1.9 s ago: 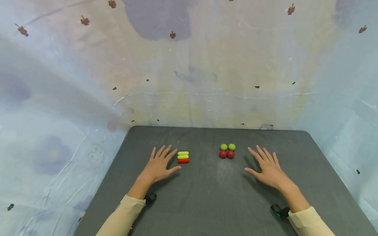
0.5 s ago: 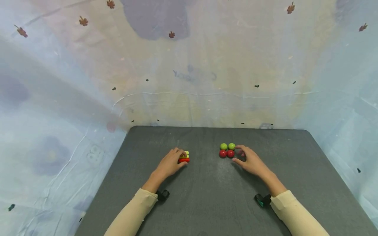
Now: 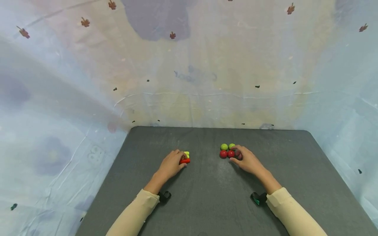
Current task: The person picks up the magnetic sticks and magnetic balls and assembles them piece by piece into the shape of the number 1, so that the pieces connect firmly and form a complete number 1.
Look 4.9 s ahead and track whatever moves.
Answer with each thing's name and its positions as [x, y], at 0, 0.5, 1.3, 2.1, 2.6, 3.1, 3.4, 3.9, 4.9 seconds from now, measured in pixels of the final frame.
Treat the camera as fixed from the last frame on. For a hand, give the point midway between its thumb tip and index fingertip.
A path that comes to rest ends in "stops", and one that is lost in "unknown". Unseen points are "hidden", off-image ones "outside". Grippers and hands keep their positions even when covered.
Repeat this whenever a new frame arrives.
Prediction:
red magnetic stick: [185, 161] [185, 163] [191, 168] [205, 172] [210, 173] [215, 172] [217, 172] [221, 174] [225, 174]
red magnetic ball: [231, 154] [232, 155] [232, 158] [224, 163] [222, 165] [221, 166] [223, 165] [227, 165] [231, 167]
left hand: [184, 162] [184, 165] [189, 170] [204, 174] [209, 176] [213, 175] [215, 174] [218, 170] [221, 155]
right hand: [229, 155] [229, 156] [230, 160] [222, 166] [220, 167] [219, 168] [220, 167] [225, 167] [229, 168]

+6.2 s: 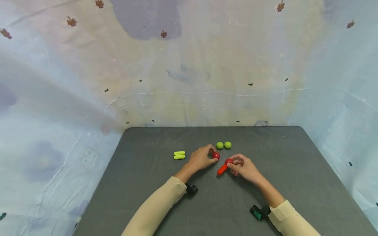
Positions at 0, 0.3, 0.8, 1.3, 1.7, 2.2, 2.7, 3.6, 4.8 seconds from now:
red magnetic stick: [222, 169] [222, 167] [222, 165] [221, 163] [220, 164] [219, 163] [218, 162] [216, 162] [221, 164]
red magnetic ball: [216, 155] [213, 157] [209, 162] [210, 167] [210, 168] [210, 167] [209, 166] [208, 165] [214, 167]
left hand: [215, 157] [212, 159] [209, 164] [209, 169] [210, 169] [210, 169] [208, 167] [207, 166] [212, 168]
right hand: [227, 163] [227, 161] [227, 159] [226, 158] [225, 158] [225, 158] [224, 159] [221, 163] [213, 169]

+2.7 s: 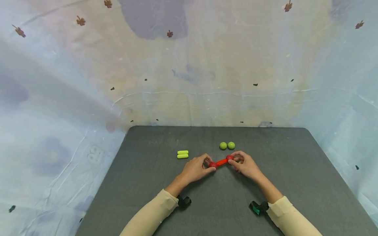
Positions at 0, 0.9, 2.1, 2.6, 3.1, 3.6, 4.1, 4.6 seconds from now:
red magnetic ball: [213, 165] [211, 164] [218, 167] [219, 168] [220, 167] stops
left hand: [212, 167] [210, 165] [215, 168] [207, 164] [192, 159] [183, 158] [181, 157] [181, 160]
right hand: [228, 159] [225, 163] [217, 168] [218, 169] [219, 168] [219, 167] stops

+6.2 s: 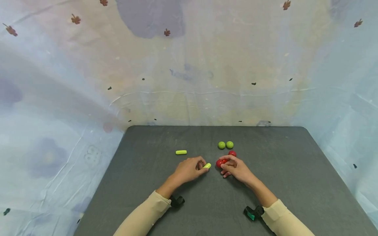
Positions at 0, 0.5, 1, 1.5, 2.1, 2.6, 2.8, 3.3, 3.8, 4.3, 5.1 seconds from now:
yellow-green magnetic stick: [207, 167] [211, 168] [215, 168] stops
left hand: [205, 169] [209, 171] [213, 171] [214, 170] [212, 158] [213, 150] [214, 149] [217, 145] [220, 146] [219, 147] [215, 150]

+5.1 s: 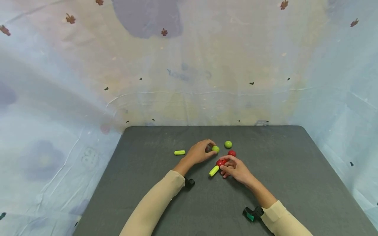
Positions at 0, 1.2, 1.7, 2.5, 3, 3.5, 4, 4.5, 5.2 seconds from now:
green magnetic ball: [216, 149] [207, 159] [204, 164] [206, 172] [205, 172] [206, 175] stops
left hand: [214, 150] [205, 160] [202, 166] [204, 174] [204, 173] [200, 169] [185, 157] [181, 153] [180, 155]

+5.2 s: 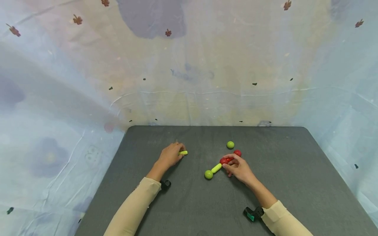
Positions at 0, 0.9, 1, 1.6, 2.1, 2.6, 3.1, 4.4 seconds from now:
yellow-green magnetic stick: [183, 153] [191, 161] [192, 163] [197, 172] [200, 178] [202, 180] stops
left hand: [182, 154] [191, 164] [191, 165] [195, 175] [198, 180] [200, 183] [202, 183] [206, 164]

